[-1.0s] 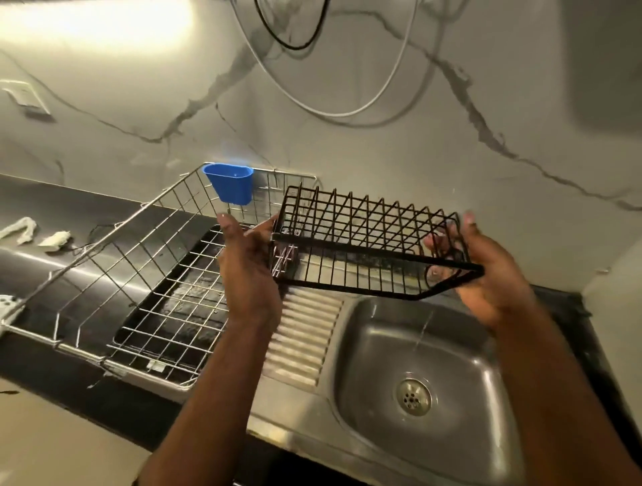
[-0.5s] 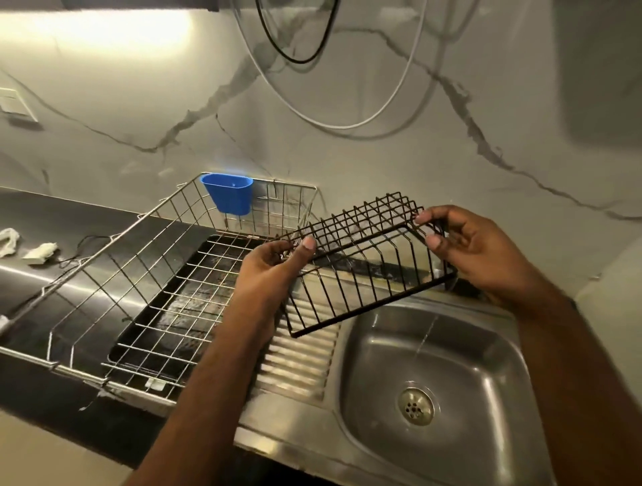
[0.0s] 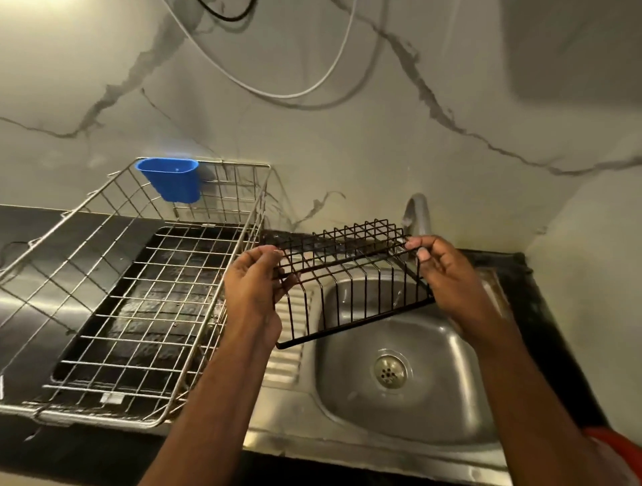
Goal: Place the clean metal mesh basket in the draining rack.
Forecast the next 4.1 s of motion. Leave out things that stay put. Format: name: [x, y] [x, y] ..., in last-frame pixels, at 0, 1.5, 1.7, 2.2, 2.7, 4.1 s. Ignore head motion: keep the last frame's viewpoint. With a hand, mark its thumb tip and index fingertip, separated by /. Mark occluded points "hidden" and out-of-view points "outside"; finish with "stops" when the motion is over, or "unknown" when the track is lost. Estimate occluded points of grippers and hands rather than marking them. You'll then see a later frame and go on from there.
black wire mesh basket: [351, 281] [357, 278] [351, 287] [309, 253] [170, 226] [151, 265]
left hand: [279, 253]/[277, 251] [298, 249]/[311, 265] [291, 246]/[302, 263] [217, 242]/[242, 246] [100, 256]/[57, 230] [141, 276]/[140, 277]
right hand: [419, 252]/[405, 246] [412, 246]/[408, 242] [417, 263]/[406, 266] [385, 224]/[369, 238] [241, 160]/[244, 183] [165, 211]/[177, 223]

